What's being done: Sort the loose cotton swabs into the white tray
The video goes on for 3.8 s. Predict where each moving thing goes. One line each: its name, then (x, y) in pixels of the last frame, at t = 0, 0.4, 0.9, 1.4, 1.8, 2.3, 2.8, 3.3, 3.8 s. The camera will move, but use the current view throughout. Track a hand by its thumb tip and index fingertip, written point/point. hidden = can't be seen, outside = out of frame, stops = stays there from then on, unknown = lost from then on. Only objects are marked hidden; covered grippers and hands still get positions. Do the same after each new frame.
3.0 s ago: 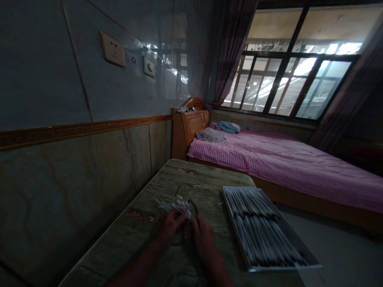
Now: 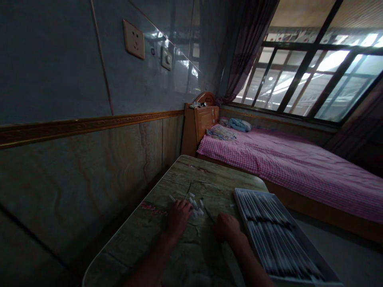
white swab stick with dark tip: (208, 213) (208, 213) (208, 213) (212, 220) (208, 214) (214, 211) (199, 208) (198, 207) (201, 210)
left hand: (191, 212)/(193, 210) (195, 213)/(199, 211) (195, 213)/(200, 211) (199, 218)/(203, 219) (208, 230)/(209, 234) (208, 219)/(208, 218) (198, 209)/(198, 209) (194, 203)/(194, 203) (198, 205)/(197, 205)

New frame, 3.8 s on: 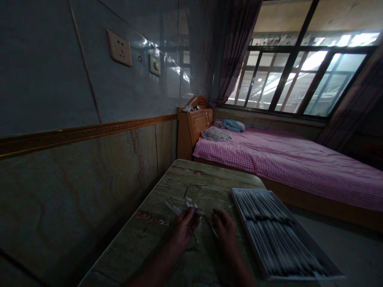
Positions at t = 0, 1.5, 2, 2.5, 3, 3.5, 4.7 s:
white swab stick with dark tip: (198, 214) (204, 221) (204, 223) (203, 221) (202, 222) (199, 221) (210, 207)
left hand: (195, 209)/(195, 209) (203, 218)/(199, 217) (203, 218)/(200, 218) (203, 217)/(199, 218) (203, 217)/(199, 219) (205, 222)/(200, 219) (198, 193)/(195, 192)
right hand: (215, 215)/(213, 211) (214, 227)/(209, 230) (215, 227)/(209, 229) (216, 226)/(210, 232) (211, 227)/(209, 235) (206, 227)/(205, 235) (215, 220)/(212, 225)

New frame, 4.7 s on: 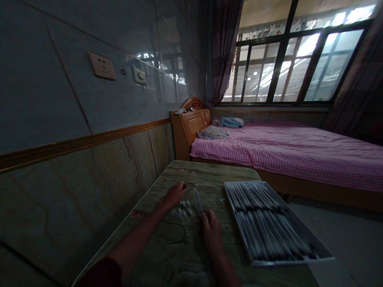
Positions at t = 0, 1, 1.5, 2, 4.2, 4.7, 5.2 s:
white swab stick with dark tip: (199, 202) (187, 209) (188, 211) (187, 207) hidden hidden hidden
left hand: (189, 190)/(186, 189) (178, 199)/(178, 199) (180, 200)/(181, 199) (180, 199)/(181, 196) (174, 215)/(179, 207) (187, 218)/(190, 219) (184, 212)/(187, 212)
right hand: (203, 213)/(201, 218) (198, 221)/(193, 216) (197, 222)/(194, 218) (193, 217)/(193, 223) (215, 229)/(217, 231) (218, 223)/(217, 223) (217, 224)/(214, 225)

